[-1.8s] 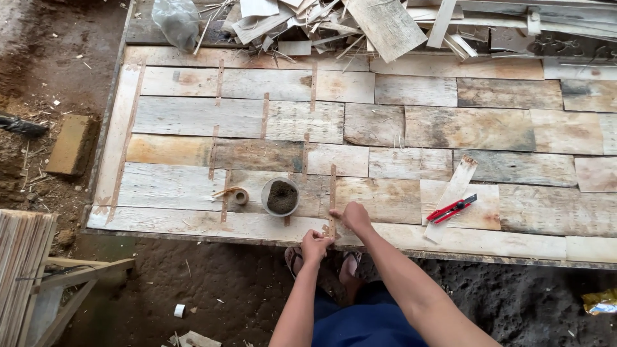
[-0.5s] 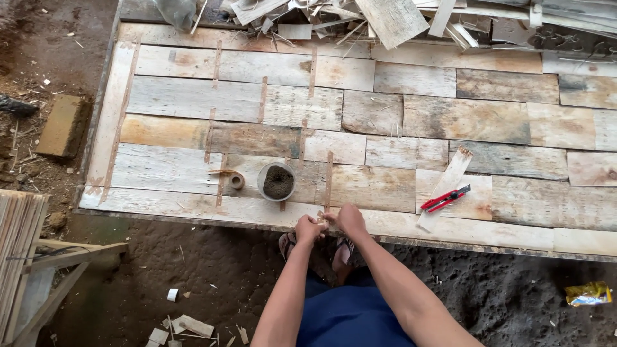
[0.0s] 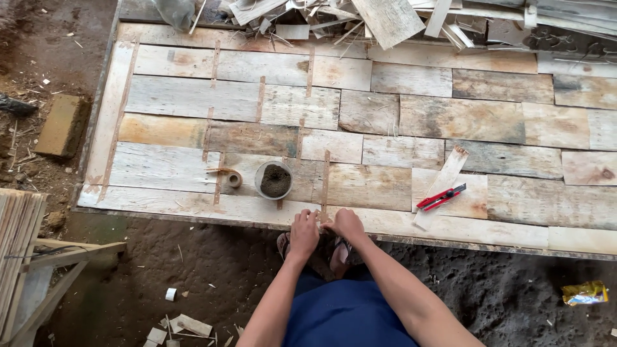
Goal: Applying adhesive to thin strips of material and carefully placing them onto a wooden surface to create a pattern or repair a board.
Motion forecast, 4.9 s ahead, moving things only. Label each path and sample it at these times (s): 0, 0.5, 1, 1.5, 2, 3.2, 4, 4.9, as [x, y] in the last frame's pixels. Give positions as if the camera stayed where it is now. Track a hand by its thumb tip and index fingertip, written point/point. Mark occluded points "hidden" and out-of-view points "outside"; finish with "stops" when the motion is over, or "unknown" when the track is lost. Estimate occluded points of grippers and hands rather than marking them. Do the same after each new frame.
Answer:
left hand: [313, 224]/[315, 217] [328, 232]/[325, 216] [333, 234]/[325, 218] [331, 231]/[325, 221] [327, 225]/[327, 203] [348, 183]/[353, 185] [337, 137]/[332, 122] [358, 134]/[350, 106]
right hand: [321, 225]/[338, 227] [336, 225]/[322, 208] [328, 220]/[322, 202] [321, 190]/[322, 172] [321, 195]/[322, 177] [348, 167]/[342, 174] [384, 135]/[387, 139] [392, 113]/[397, 105]

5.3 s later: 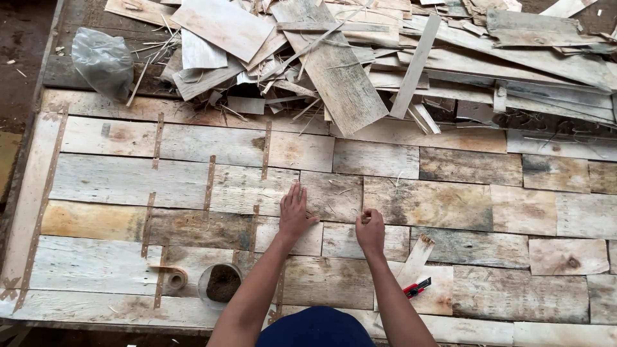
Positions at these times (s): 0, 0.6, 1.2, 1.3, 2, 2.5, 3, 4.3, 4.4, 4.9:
left hand: [318, 222]/[305, 190] [317, 223]/[308, 188] [317, 224]/[308, 190] [318, 224]/[308, 190] [316, 224]/[308, 190] [314, 220]/[308, 201] [288, 287]/[291, 301] [187, 291]/[162, 273] [188, 293]/[165, 271] [187, 278]/[185, 267]
right hand: [358, 219]/[364, 213] [360, 223]/[364, 217] [360, 227]/[364, 221] [358, 226]/[362, 220] [357, 225]/[361, 219] [356, 225]/[360, 229] [319, 251]/[318, 257] [232, 288]/[243, 280] [232, 286]/[243, 279] [229, 273]/[240, 263]

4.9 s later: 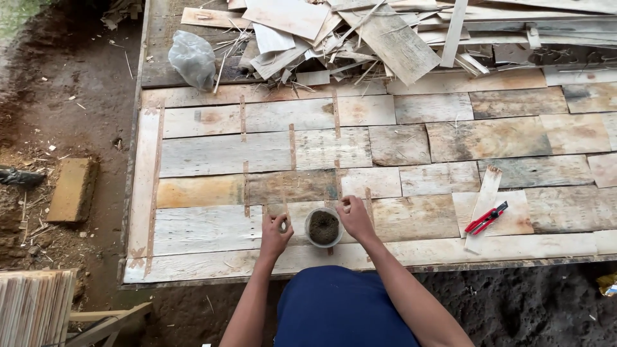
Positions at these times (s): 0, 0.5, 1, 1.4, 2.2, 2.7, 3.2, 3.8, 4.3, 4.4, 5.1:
small roll of brown tape: [282, 225] [298, 215] [302, 212] [303, 210] [300, 205] [299, 209] [275, 215] [267, 226] stops
strip of brown paper tape: hidden hidden [332, 189] [333, 188] [336, 198] [336, 210] [359, 191] [313, 213] [306, 220] stops
left hand: [290, 227]/[287, 218] [304, 209]/[312, 209] [308, 208]/[313, 215] [311, 209]/[312, 214] [303, 207]/[307, 210] [303, 207]/[305, 208] [281, 216]/[280, 213] [312, 232]/[307, 225] [320, 243]/[326, 230] stops
right hand: [335, 208]/[340, 202] [304, 206]/[308, 208] [311, 197]/[314, 207] [305, 209]/[309, 213] [305, 209]/[305, 207] [304, 205]/[305, 203] [328, 200]/[331, 199] [325, 228]/[327, 223] [327, 231]/[329, 229] [329, 230]/[329, 229] [332, 230]/[330, 237]

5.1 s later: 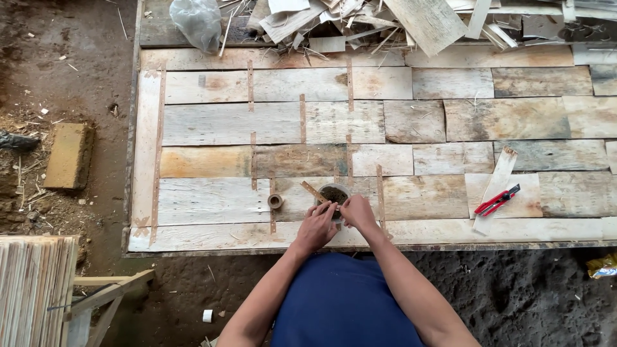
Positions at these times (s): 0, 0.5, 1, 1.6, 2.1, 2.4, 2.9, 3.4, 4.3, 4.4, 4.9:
strip of brown paper tape: [319, 197] [317, 198] [319, 197] [329, 201] [335, 205] [340, 208] [352, 207] [391, 193] [416, 191] [417, 191] [429, 191]
left hand: [332, 224]/[336, 204] [339, 232]/[341, 203] [341, 230]/[337, 200] [338, 227]/[335, 199] [337, 226]/[332, 199] [337, 226]/[333, 199] [339, 224]/[333, 199] [349, 210]/[350, 193] [388, 192]/[388, 182] [393, 192]/[390, 181] [409, 195]/[409, 178]
right hand: [342, 208]/[340, 215] [341, 205]/[340, 214] [344, 208]/[340, 213] [349, 211]/[347, 215] [353, 208]/[352, 212] [359, 209]/[359, 211] [373, 207]/[373, 209] [409, 191]/[408, 191] [448, 191]/[446, 190] [451, 192]/[449, 191] [459, 192]/[457, 190]

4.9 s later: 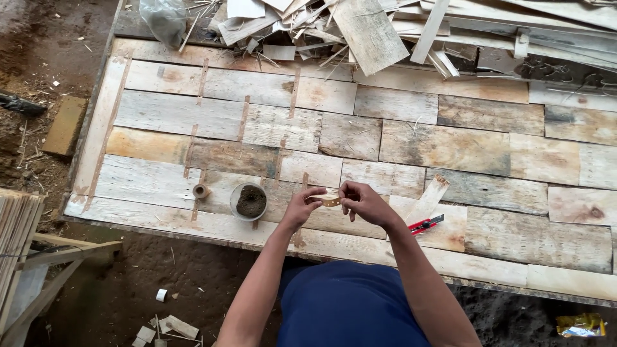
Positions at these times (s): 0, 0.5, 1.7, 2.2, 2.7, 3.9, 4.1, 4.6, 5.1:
strip of brown paper tape: [330, 200] [340, 198] [340, 178] stops
left hand: [323, 204]/[325, 187] [323, 209]/[319, 192] [335, 203]/[323, 200] [337, 201]/[327, 201] stops
right hand: [342, 203]/[341, 202] [360, 196]/[362, 195] [346, 157]/[349, 155] [341, 155]/[345, 153] [341, 153]/[344, 152] [343, 155]/[351, 158] [335, 155]/[349, 162] [339, 155]/[346, 165] [340, 160]/[348, 168]

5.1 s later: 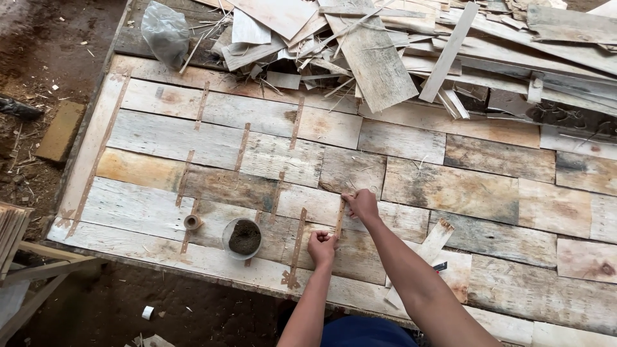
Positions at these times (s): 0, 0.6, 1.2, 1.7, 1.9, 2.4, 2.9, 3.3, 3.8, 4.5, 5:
left hand: [336, 236]/[328, 235] [323, 225]/[322, 226] [327, 193]/[333, 179] [330, 195]/[336, 180] [329, 194]/[335, 180] [329, 194]/[336, 180] [330, 194]/[336, 180] [331, 192]/[336, 179] [331, 192]/[335, 180] [332, 197]/[335, 181] [339, 251]/[339, 233]
right hand: [341, 197]/[350, 207] [340, 197]/[349, 205] [369, 198]/[379, 187] [369, 201]/[377, 187] [370, 201]/[377, 187] [370, 200]/[377, 187] [342, 191]/[347, 209] [339, 196]/[346, 213] [338, 209]/[345, 225] [340, 232]/[344, 241] [333, 230]/[334, 214]

